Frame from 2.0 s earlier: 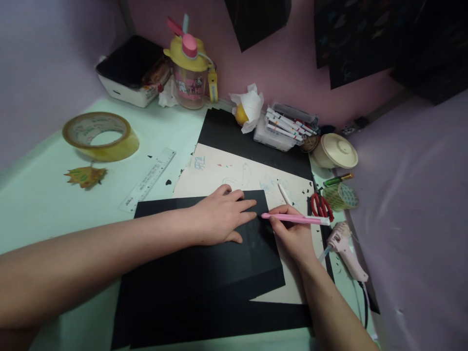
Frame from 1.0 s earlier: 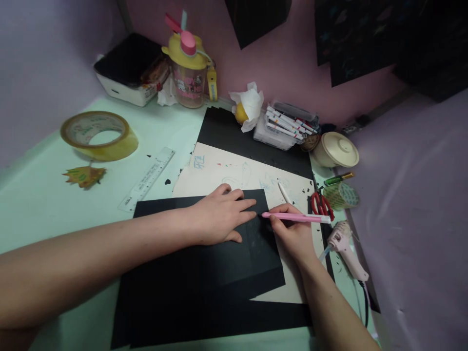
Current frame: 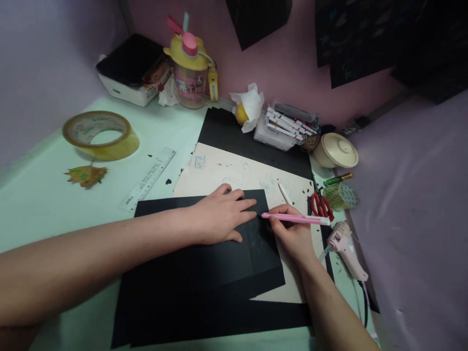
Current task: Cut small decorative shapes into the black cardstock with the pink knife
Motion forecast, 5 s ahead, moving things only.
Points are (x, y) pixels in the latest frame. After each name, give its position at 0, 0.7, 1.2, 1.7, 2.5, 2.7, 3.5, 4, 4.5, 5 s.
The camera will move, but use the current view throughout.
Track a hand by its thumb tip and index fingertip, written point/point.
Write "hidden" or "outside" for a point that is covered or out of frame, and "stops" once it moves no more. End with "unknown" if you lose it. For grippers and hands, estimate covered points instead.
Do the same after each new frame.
pink craft knife: (295, 218) (294, 219) (295, 218) (296, 219) (296, 218) (296, 217) (293, 227) (292, 226) (286, 229) (282, 232)

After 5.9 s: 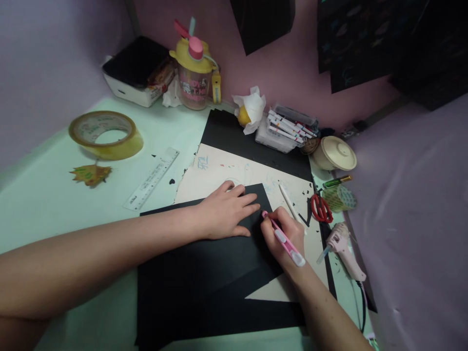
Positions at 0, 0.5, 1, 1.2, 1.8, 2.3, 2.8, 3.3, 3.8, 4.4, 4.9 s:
pink craft knife: (283, 238) (291, 232) (288, 231) (282, 236) (282, 241) (288, 233) (288, 233) (288, 231) (288, 235) (290, 230) (288, 224)
right hand: (266, 218)/(269, 227) (273, 212)/(273, 219) (270, 212)/(272, 219) (267, 215)/(269, 223) (265, 220)/(267, 227) (269, 213)/(271, 219) (269, 212)/(271, 219) (270, 212)/(271, 219) (269, 216)/(272, 224) (270, 212)/(270, 217) (271, 206)/(271, 195)

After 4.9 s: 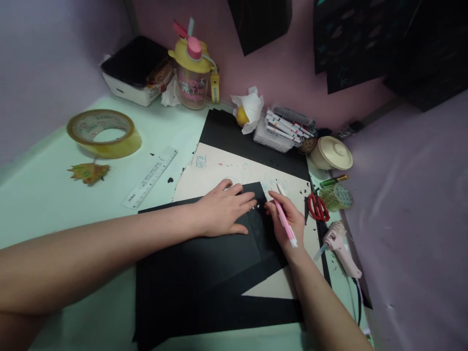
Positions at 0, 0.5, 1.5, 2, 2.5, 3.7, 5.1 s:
pink craft knife: (285, 222) (269, 220) (300, 213) (294, 222) (292, 223) (285, 232) (287, 227)
black cardstock sheet: (207, 251) (207, 251) (201, 235) (200, 236) (199, 234) hidden (199, 233)
left hand: (249, 232)/(256, 201) (250, 231)/(255, 202) (245, 223)/(254, 204) stops
right hand: (269, 204)/(269, 194) (266, 204)/(266, 194) (278, 203)/(277, 205) (274, 207)/(274, 211) (271, 208)/(272, 212) (268, 213)/(268, 217) (268, 209)/(269, 213)

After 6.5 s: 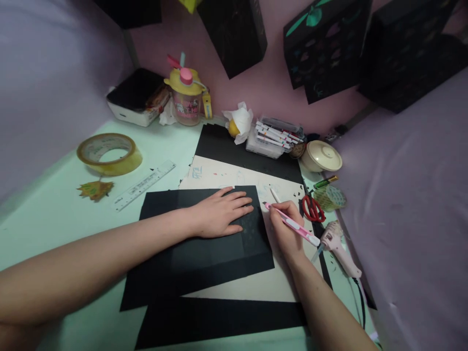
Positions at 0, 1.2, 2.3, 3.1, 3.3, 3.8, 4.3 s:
pink craft knife: (292, 224) (290, 226) (284, 236) (303, 218) (299, 215) (293, 214) (293, 214)
black cardstock sheet: (198, 241) (207, 236) hidden (208, 236) stops
right hand: (273, 209)/(273, 211) (273, 212)/(272, 215) (270, 216)/(270, 221) (282, 205)/(279, 202) (279, 211)/(277, 209) (275, 216)/(271, 214) (275, 215)/(270, 214)

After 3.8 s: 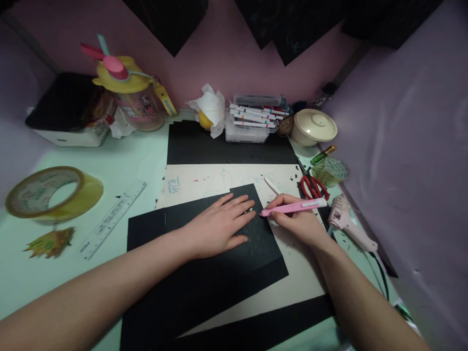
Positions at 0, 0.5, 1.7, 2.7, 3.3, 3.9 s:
pink craft knife: (293, 207) (293, 207) (293, 206) (296, 209) (295, 212) (294, 223)
right hand: (273, 213)/(268, 212) (273, 213)/(268, 212) (273, 208)/(270, 209) (275, 203)/(275, 209) (274, 207)/(273, 213) (271, 215)/(268, 218)

